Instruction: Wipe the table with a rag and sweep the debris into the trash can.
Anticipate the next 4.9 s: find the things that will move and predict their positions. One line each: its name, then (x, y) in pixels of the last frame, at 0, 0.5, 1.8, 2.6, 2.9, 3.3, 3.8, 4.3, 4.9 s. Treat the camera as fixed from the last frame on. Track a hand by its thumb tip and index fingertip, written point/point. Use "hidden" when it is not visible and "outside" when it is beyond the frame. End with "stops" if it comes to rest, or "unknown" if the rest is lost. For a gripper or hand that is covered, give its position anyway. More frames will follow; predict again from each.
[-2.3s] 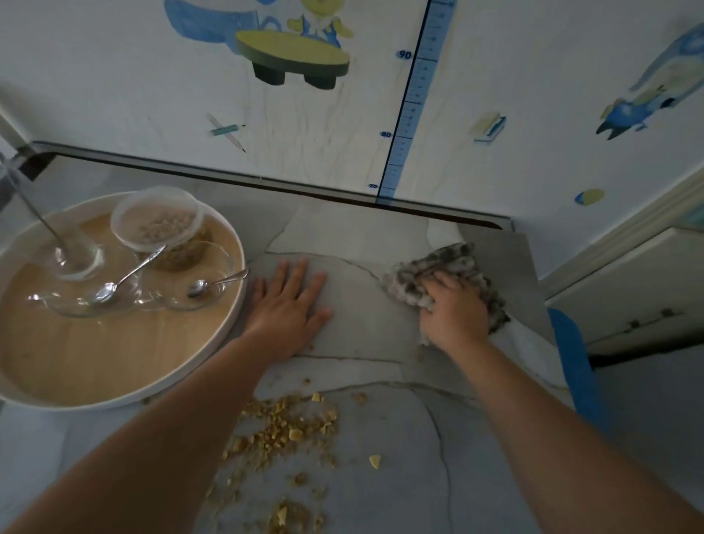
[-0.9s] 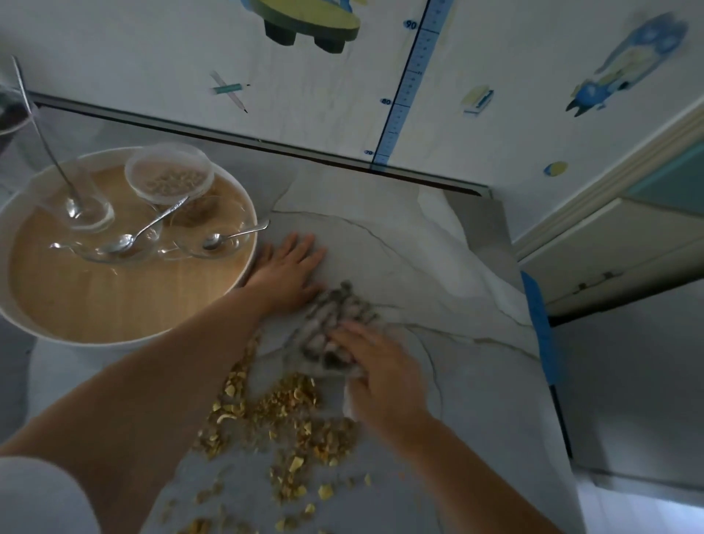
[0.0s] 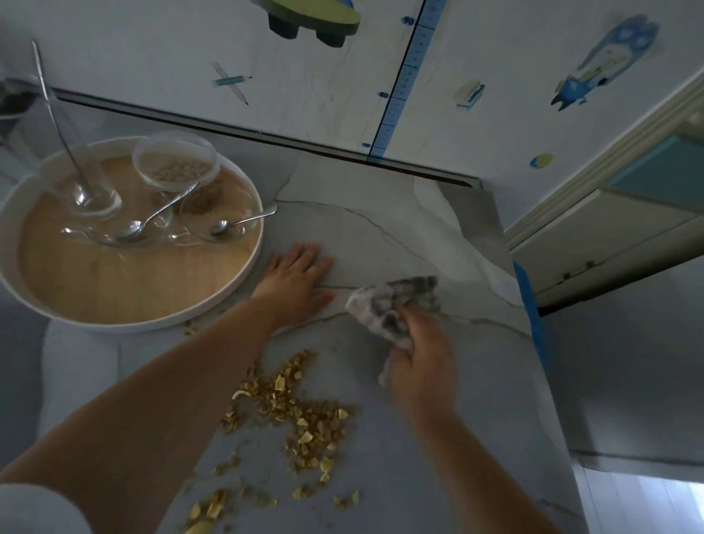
gray patterned rag: (392, 310) (355, 334) (254, 370) (287, 308) (287, 309) (286, 284) (212, 341) outside (151, 406)
round white-rimmed tray with glassware: (130, 233) (130, 233) (130, 233) (130, 233) (134, 236) (138, 213) stops
pile of yellow shell debris: (292, 418) (290, 423) (251, 445) (256, 432) (256, 432) (256, 432) (239, 439) (172, 493) (178, 525)
left hand: (333, 288)/(330, 250) (315, 280)/(321, 255) (70, 387)/(64, 347) (88, 333)/(42, 327) (92, 326)/(97, 324) (82, 293)/(96, 297) (86, 362)/(97, 338) outside/(2, 430) outside
right hand: (401, 344)/(395, 309) (339, 371)/(330, 339) (266, 394)/(239, 367) (250, 334)/(247, 302) (252, 334)/(247, 298) (243, 293)/(245, 275) (207, 386)/(180, 373) (7, 392)/outside (174, 451)/(155, 452)

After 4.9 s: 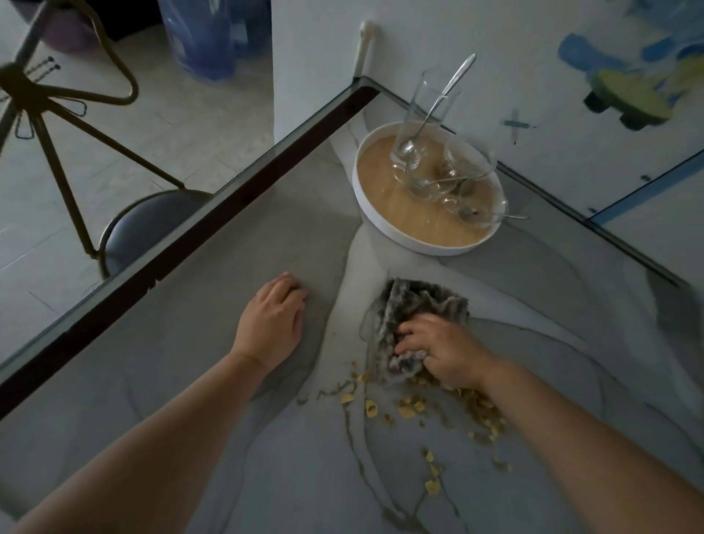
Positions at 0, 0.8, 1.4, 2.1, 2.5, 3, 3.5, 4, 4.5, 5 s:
gray patterned rag: (415, 322) (334, 311) (214, 271) (280, 349) (390, 369) (209, 324) (398, 364) (338, 427) (404, 339) (470, 376)
pile of yellow shell debris: (435, 402) (400, 414) (400, 414) (400, 414) (450, 473) (425, 385) (442, 466) (458, 470) (458, 470) (496, 501)
left hand: (299, 303)/(300, 303) (238, 334)/(238, 322) (230, 402)/(230, 385) (238, 442)/(236, 424) (233, 451)/(228, 432) (219, 458)/(218, 426) (235, 440)/(232, 412) (250, 415)/(243, 380) (335, 379)/(319, 338) (355, 380)/(328, 343)
right hand: (431, 357)/(393, 353) (347, 348)/(315, 347) (224, 303)/(194, 280) (296, 395)/(251, 391) (404, 403)/(364, 401) (223, 361)/(189, 358) (415, 402)/(377, 399) (377, 486)/(352, 500) (430, 371)/(375, 352) (489, 407)/(436, 383)

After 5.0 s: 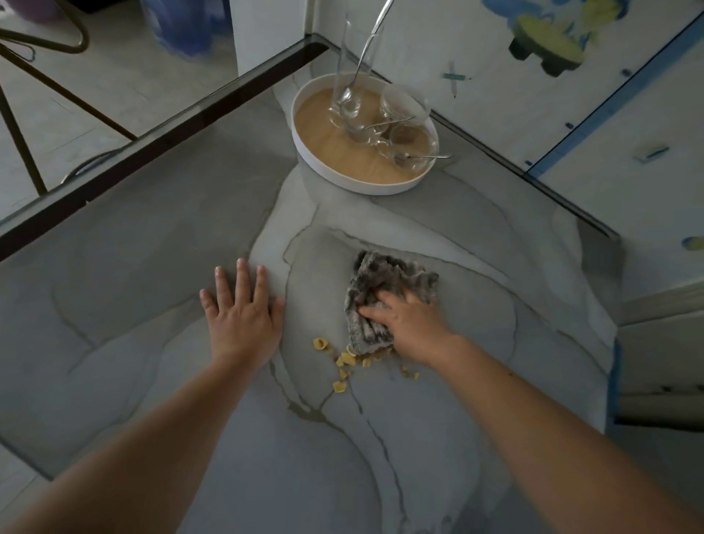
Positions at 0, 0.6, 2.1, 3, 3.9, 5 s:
gray patterned rag: (387, 295) (482, 369) (397, 403) (379, 245) (435, 347) (524, 369)
pile of yellow shell debris: (363, 359) (429, 417) (496, 413) (496, 413) (496, 413) (515, 428)
left hand: (279, 295)/(258, 264) (300, 330)/(283, 295) (325, 353)/(317, 322) (363, 353)/(346, 320) (387, 334)/(379, 299) (436, 347)/(424, 311)
right hand: (402, 321)/(358, 303) (490, 398)/(451, 367) (426, 452)/(416, 466) (385, 258)/(359, 250) (435, 389)/(414, 389) (535, 396)/(503, 362)

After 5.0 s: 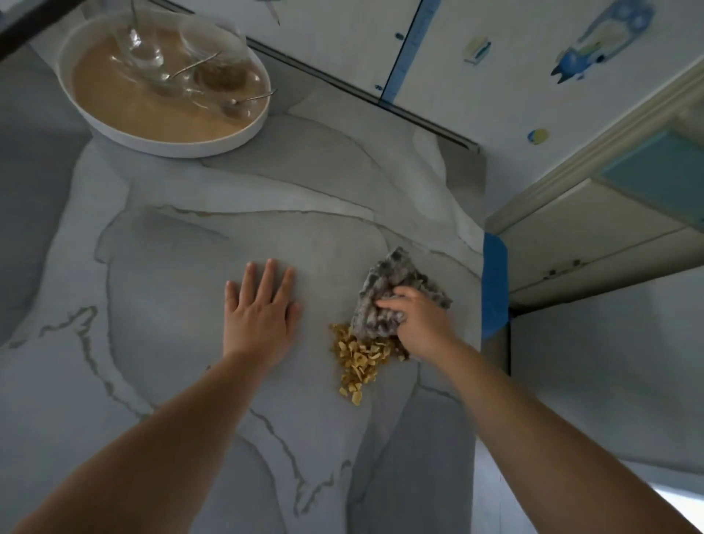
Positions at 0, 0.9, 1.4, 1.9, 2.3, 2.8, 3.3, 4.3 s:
gray patterned rag: (394, 295) (382, 336) (405, 301) (307, 372) (366, 376) (372, 303) (359, 315) (385, 358)
pile of yellow shell debris: (363, 358) (367, 404) (399, 394) stops
left hand: (297, 301)/(288, 267) (307, 349)/(295, 318) (288, 359)/(277, 331) (228, 375)/(211, 336) (250, 370)/(219, 335) (292, 384)/(276, 342) (293, 389)/(278, 342) (374, 387)/(359, 349)
right hand: (407, 317)/(376, 294) (387, 369)/(354, 344) (411, 330)/(387, 299) (348, 426)/(323, 431) (405, 415)/(393, 426) (388, 335)/(348, 314) (382, 345)/(345, 315) (458, 381)/(452, 350)

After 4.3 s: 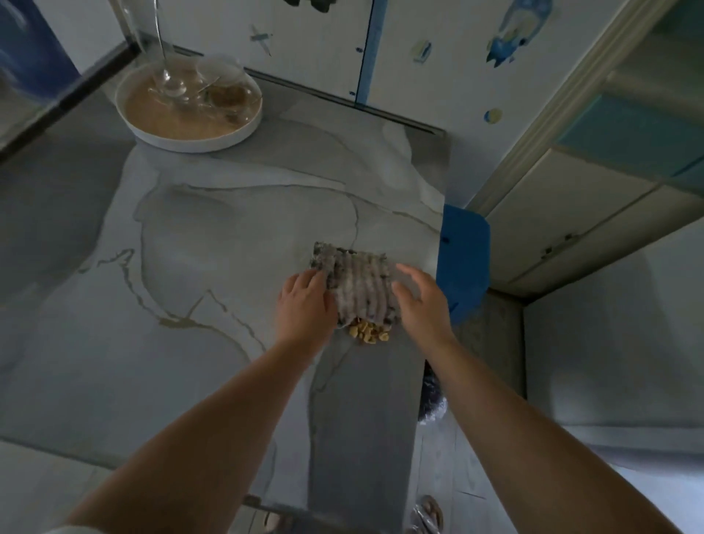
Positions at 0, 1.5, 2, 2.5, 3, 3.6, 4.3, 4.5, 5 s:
gray patterned rag: (356, 284) (356, 284) (356, 284) (356, 284) (356, 284) (356, 284) (348, 286) (338, 285) (323, 292)
black trash can with plastic liner: (431, 394) (431, 394) (402, 375) (441, 362) (489, 373) (453, 351) (458, 343) (456, 338) (451, 348)
pile of yellow shell debris: (368, 331) (368, 331) (368, 331) (368, 331) (368, 331) (368, 331) (368, 331) (368, 331) (373, 316)
left hand: (328, 284)/(323, 267) (431, 383)/(410, 382) (397, 416)/(384, 419) (432, 413)/(414, 412) (481, 418)/(466, 425) (464, 393)/(438, 399) (449, 389)/(430, 387) (443, 391)/(428, 390) (434, 407)/(418, 404)
right hand: (394, 279)/(394, 262) (461, 352)/(455, 351) (431, 356)/(426, 349) (473, 340)/(466, 333) (517, 343)/(507, 337) (485, 360)/(478, 359) (411, 293)/(377, 273) (390, 296)/(345, 286) (362, 318)/(320, 313)

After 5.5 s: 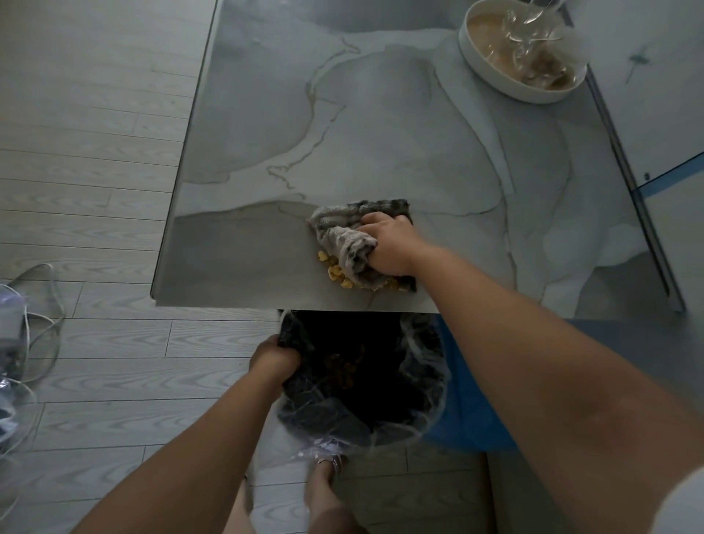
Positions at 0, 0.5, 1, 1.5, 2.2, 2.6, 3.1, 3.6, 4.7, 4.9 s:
gray patterned rag: (361, 238) (345, 295) (347, 331) (347, 350) (387, 328) (486, 255) (407, 230) (282, 258) (376, 318) (353, 366)
black trash can with plastic liner: (363, 374) (353, 386) (344, 389) (338, 391) (345, 386) (358, 375) (342, 375) (303, 378) (346, 384) (345, 388)
pile of yellow shell debris: (354, 277) (332, 343) hidden hidden hidden (349, 359) (335, 355) (301, 356) (340, 367) hidden
left hand: (292, 357)/(295, 344) (285, 359)/(290, 344) (285, 355)/(290, 342) (274, 360)/(282, 344) (277, 368)/(287, 349) (282, 356)/(294, 338) (262, 358)/(278, 340) (223, 361)/(239, 341) (270, 364)/(285, 343) (274, 365)/(289, 346)
right hand: (354, 249)/(345, 235) (362, 312)/(333, 296) (356, 352)/(337, 334) (356, 373)/(340, 352) (401, 335)/(396, 321) (498, 247)/(493, 242) (397, 225)/(399, 217) (279, 264)/(265, 248) (381, 315)/(372, 316) (353, 357)/(349, 355)

